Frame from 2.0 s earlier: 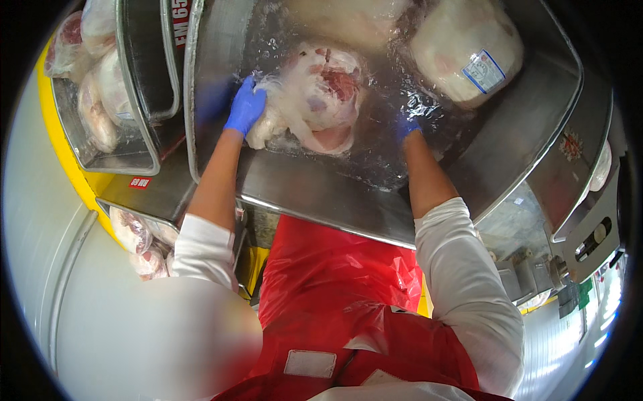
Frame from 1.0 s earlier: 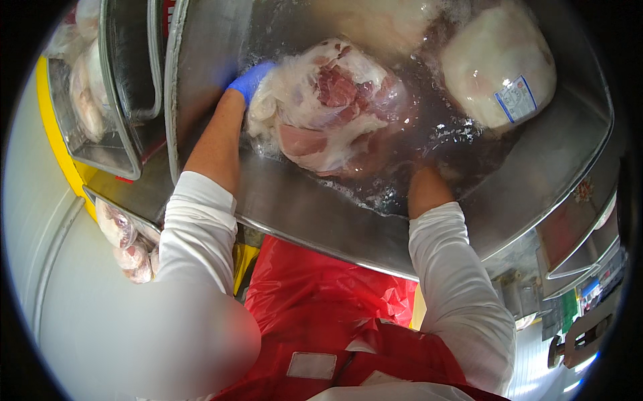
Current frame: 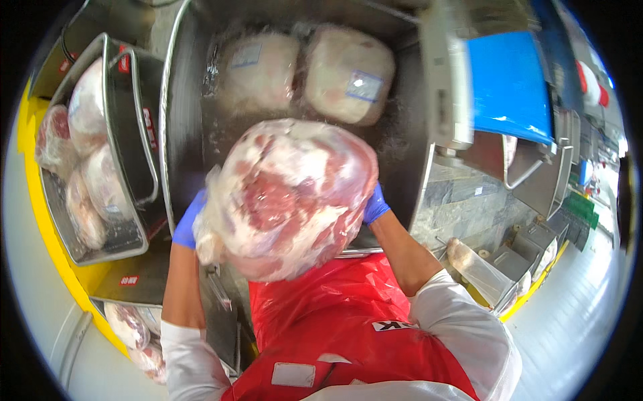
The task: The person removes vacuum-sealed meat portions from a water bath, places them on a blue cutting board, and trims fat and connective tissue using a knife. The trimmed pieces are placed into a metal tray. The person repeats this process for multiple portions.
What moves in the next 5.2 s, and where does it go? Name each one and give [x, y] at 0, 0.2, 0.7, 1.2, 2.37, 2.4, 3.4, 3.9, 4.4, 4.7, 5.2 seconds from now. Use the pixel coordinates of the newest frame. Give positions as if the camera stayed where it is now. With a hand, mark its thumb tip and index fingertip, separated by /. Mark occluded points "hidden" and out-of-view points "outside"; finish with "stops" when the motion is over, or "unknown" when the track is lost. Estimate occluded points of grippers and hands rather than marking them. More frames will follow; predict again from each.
large raw pork leg: [293, 197] [293, 236] [510, 260] [572, 95] [576, 81] [576, 81] hidden [608, 109] [595, 104] [589, 95] [586, 99]
crumpled clear plastic wrap: [209, 229] [194, 263] [294, 331] [469, 153] [484, 156] [487, 160] [517, 181] [549, 200] [517, 212] [493, 221] [498, 218]
left hand: [211, 186]/[226, 181] [189, 227]/[203, 214] [337, 270]/[370, 215] [474, 78]/[478, 89] [521, 113]/[526, 116] [526, 109]/[530, 114] [543, 153]/[536, 136] [569, 173]/[574, 158] [548, 171]/[544, 146] [536, 175]/[525, 152] [513, 201]/[509, 186]
right hand: [362, 167]/[345, 162] [375, 180]/[355, 179] [541, 166]/[516, 148] [575, 79]/[575, 59] [533, 123]/[526, 103] [535, 129]/[531, 108] [568, 118]/[563, 106] [565, 157]/[572, 151] [555, 163]/[581, 122] [550, 152]/[570, 102] [551, 147]/[571, 108]

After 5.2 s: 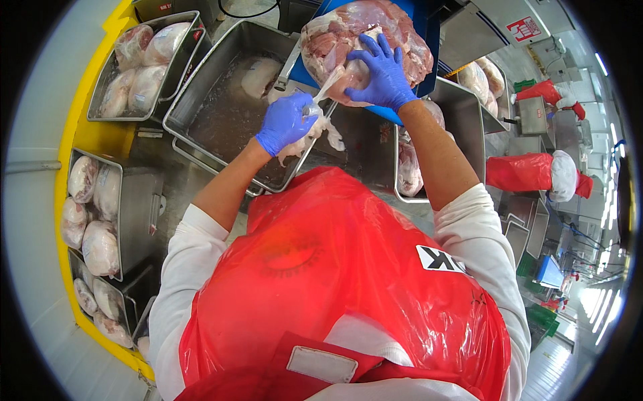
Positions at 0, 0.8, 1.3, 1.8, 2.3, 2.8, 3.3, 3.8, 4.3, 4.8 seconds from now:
large raw pork leg: [366, 50] [367, 46] [378, 50] [378, 50] [375, 58] [359, 50] [361, 57] [361, 56] [355, 70] [331, 114]
crumpled clear plastic wrap: [306, 128] [225, 166] [369, 110] [436, 208] [454, 336] [412, 363] hidden hidden hidden hidden
left hand: [314, 116]/[311, 106] [231, 153]/[227, 149] [364, 93]/[370, 84] [449, 186]/[448, 181] [419, 83]/[427, 67] [342, 41]/[333, 14] [309, 23]/[296, 19] [298, 62]/[321, 71] [335, 76]/[329, 57] [268, 118]/[281, 109]
right hand: [350, 88]/[349, 57] [356, 83]/[356, 50] [350, 134]/[384, 87] [441, 197]/[454, 192] [463, 348]/[466, 356] [415, 344]/[416, 346] [433, 105]/[441, 99] [411, 23]/[393, 29] [411, 44]/[390, 46] [397, 86]/[388, 81]

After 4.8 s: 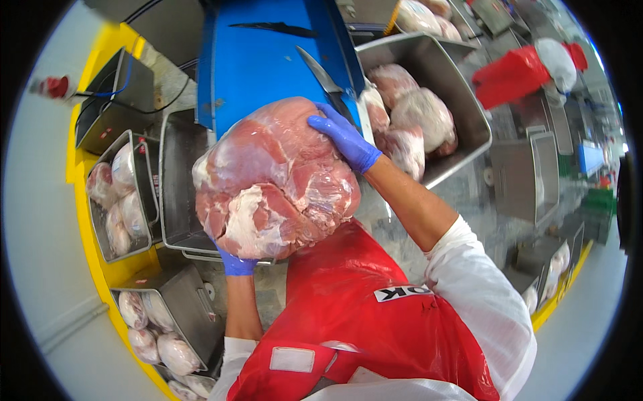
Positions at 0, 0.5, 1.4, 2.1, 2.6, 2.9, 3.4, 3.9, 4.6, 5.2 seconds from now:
large raw pork leg: [276, 178] [364, 182] [382, 92] hidden hidden hidden hidden hidden hidden hidden
vacuum-sealed meat portion with label: [255, 153] [255, 153] [255, 153] [255, 153] [255, 153] [254, 149] [272, 146] [255, 173] [241, 207] [250, 219]
left hand: [227, 218]/[234, 200] [255, 175]/[300, 169] [167, 240]/[215, 198] [161, 253]/[184, 235] [206, 231]/[204, 239] [200, 233]/[200, 242] stops
right hand: [312, 117]/[308, 106] [459, 160]/[444, 150] [355, 170]/[335, 162] [215, 255]/[223, 247] [259, 217]/[266, 207] [257, 145]/[267, 129] [280, 113]/[294, 111] [269, 151]/[287, 143] [243, 198]/[255, 184] [269, 220]/[277, 215]

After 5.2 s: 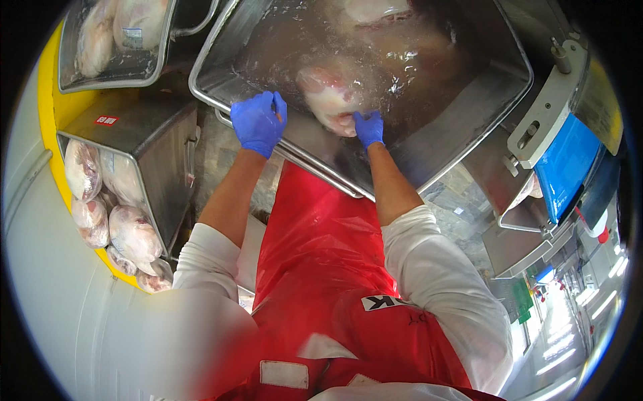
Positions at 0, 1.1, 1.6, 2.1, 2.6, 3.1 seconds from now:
vacuum-sealed meat portion with label: [335, 96] [327, 71] [321, 74] [321, 71] [346, 77] [349, 84]
left hand: [278, 94]/[271, 107] [285, 89]/[275, 97] [310, 68]/[301, 73] [311, 92]/[301, 96] [310, 84]/[295, 77] [326, 60]/[316, 56]
right hand: [356, 113]/[366, 113] [310, 104]/[312, 106] [313, 98]/[314, 93] [363, 62]/[365, 65] [329, 91]/[328, 91] [318, 122]/[321, 114]

